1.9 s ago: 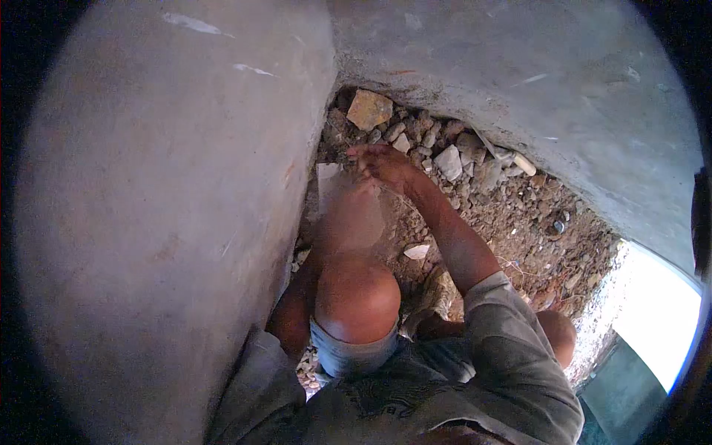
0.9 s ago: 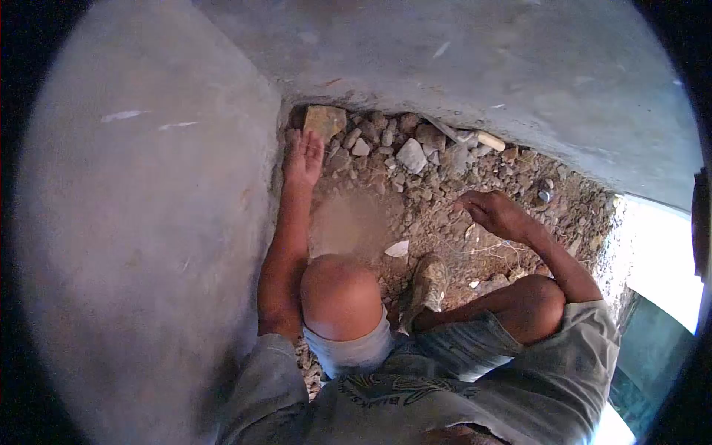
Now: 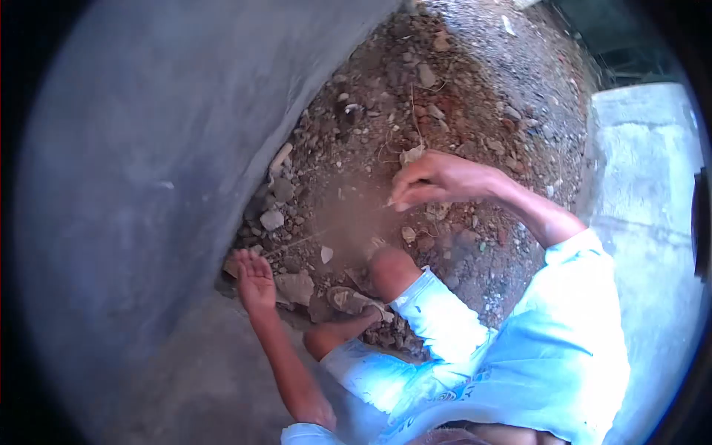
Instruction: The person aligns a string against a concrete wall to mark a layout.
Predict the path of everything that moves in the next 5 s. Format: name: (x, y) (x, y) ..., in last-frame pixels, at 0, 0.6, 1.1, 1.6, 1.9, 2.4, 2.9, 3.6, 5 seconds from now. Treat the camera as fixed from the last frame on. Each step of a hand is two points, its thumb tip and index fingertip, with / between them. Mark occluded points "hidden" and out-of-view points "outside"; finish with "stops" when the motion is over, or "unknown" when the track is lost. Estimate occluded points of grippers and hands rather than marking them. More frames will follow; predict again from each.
thin white string: (317, 234) (434, 250) (625, 242) hidden hidden hidden (612, 9) hidden outside
left hand: (237, 265)/(238, 253) (324, 295)/(319, 284) (584, 289)/(546, 265) (669, 129)/(655, 101) unknown
right hand: (410, 211)/(406, 210) (498, 220)/(490, 217) (654, 212)/(652, 201) unknown

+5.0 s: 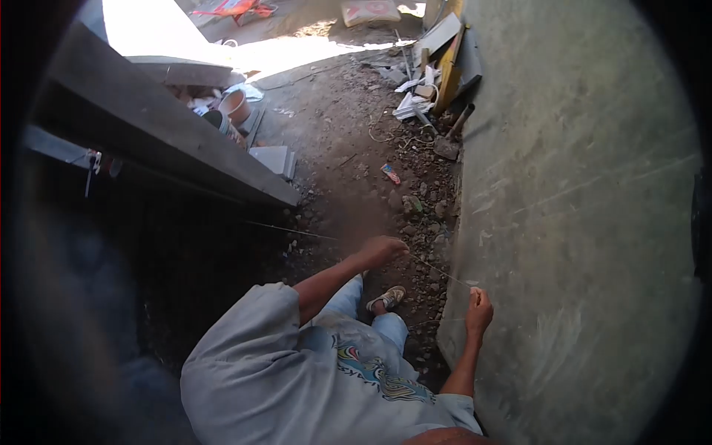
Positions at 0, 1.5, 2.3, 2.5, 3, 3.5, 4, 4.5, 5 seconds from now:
thin white string: (311, 235) (385, 220) (390, 229) (393, 229) (393, 230) (395, 229) (385, 223) (392, 226) (384, 223)
left hand: (406, 254)/(405, 250) (435, 231)/(436, 231) (453, 237)/(453, 237) (454, 236)/(454, 236) (456, 237)/(456, 238) (456, 238)/(456, 240) (443, 235)/(441, 237) stops
right hand: (474, 291)/(475, 292) (429, 231)/(435, 228) (454, 242)/(452, 242) (457, 243)/(454, 242) (458, 243)/(452, 244) (451, 237)/(453, 237) (450, 233)/(451, 233) (445, 234)/(446, 233) (444, 237)/(445, 235)

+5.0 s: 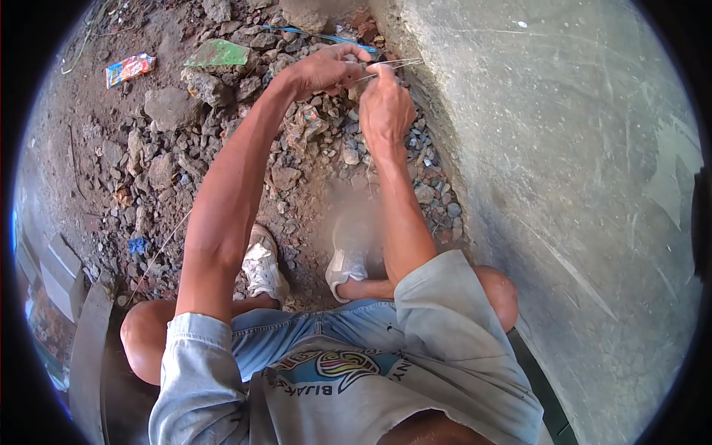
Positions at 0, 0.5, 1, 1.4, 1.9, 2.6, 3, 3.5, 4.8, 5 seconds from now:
thin white string: (176, 229) (192, 220) (220, 200) (216, 203) (190, 251) (236, 196) (233, 191) (227, 179) (216, 189) (218, 188)
left hand: (365, 72)/(366, 67) (411, 62)/(405, 65) (408, 59)/(408, 62) (390, 75)/(397, 69) (385, 86)/(383, 91) (401, 148)/(406, 142) (400, 98)/(397, 88) (400, 60)/(396, 60) (406, 52)/(408, 58) (407, 56)/(410, 63)
right hand: (376, 80)/(375, 71) (373, 85)/(370, 78) (410, 95)/(404, 83) (401, 119)/(415, 114) (427, 94)/(374, 88) (407, 103)/(402, 101) (413, 77)/(413, 78) (418, 82)/(410, 86) (419, 56)/(413, 74) (420, 65)/(413, 79)

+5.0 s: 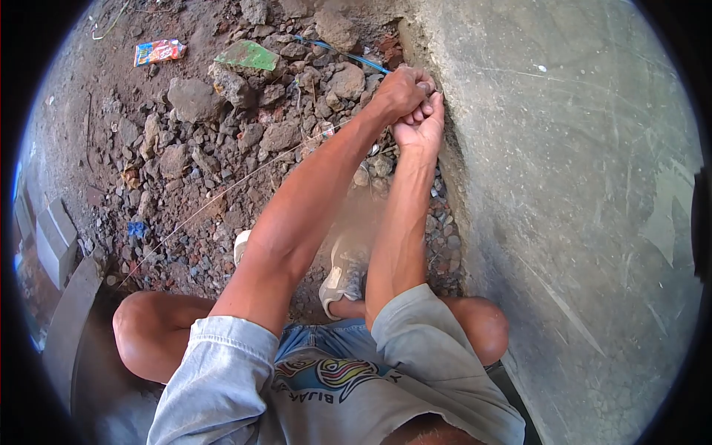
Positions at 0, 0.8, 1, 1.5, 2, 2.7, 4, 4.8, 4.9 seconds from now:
thin white string: (228, 188) (233, 187) (231, 188) (235, 186) (236, 187) (236, 187) (238, 183) (240, 179) (242, 176)
left hand: (429, 87)/(431, 93) (431, 87)/(426, 88) (431, 84)/(429, 88) (429, 86)/(429, 90) (427, 86)/(427, 91) (430, 87)/(427, 89) (431, 84)/(427, 86) stops
right hand: (439, 96)/(432, 110) (445, 107)/(432, 117) (442, 101)/(433, 118) (442, 95)/(425, 92) (442, 93)/(431, 87) (443, 105)/(431, 121) (429, 104)/(426, 104) (447, 95)/(435, 98) (444, 96)/(436, 90)

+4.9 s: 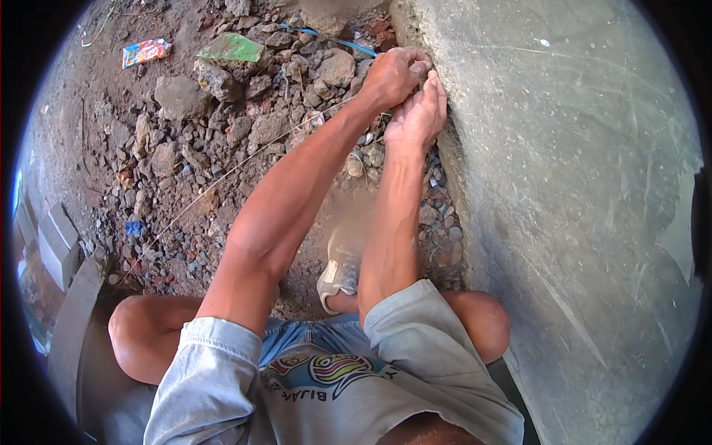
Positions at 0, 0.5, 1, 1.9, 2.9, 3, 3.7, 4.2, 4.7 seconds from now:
thin white string: (228, 172) (193, 181) (200, 180) (224, 181) (214, 194) (208, 198) (208, 198) (202, 205) (213, 200)
left hand: (426, 65)/(420, 64) (423, 66)/(417, 64) (423, 68)/(419, 65) (411, 81)/(409, 77) (372, 102)/(375, 95) (366, 103)/(365, 97) (380, 97)/(380, 84) (419, 118)/(417, 100) (419, 128)/(426, 115)
right hand: (439, 79)/(430, 73) (427, 88)/(429, 79) (408, 79)/(413, 84) (392, 103)/(396, 111) (419, 119)/(420, 118) (415, 114)/(415, 113) (412, 129)/(409, 123) (407, 154)/(411, 144) (434, 119)/(441, 103)

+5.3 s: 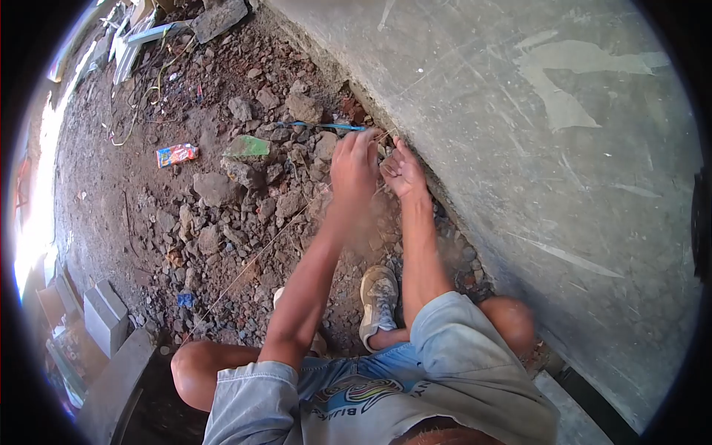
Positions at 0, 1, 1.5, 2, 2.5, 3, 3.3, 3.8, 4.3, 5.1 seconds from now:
thin white string: (254, 259) (255, 256) (256, 254) (258, 246) (250, 263) (235, 277) (231, 281) (246, 268) (243, 270) (259, 250)
left hand: (375, 145)/(373, 134) (391, 132)/(388, 129) (392, 132)/(388, 130) (390, 130)/(387, 126) (382, 124)/(384, 131) (373, 119)/(376, 121) (378, 129)/(379, 127) (382, 135)/(385, 133) (379, 145)/(383, 147) (387, 134)/(388, 130)
right hand: (401, 140)/(394, 140) (405, 144)/(403, 141) (406, 140)/(406, 152) (391, 143)/(390, 131) (370, 125)/(375, 128) (371, 139)/(372, 144) (363, 145)/(364, 152) (403, 167)/(405, 157) (391, 135)/(388, 135) (401, 163)/(397, 156)

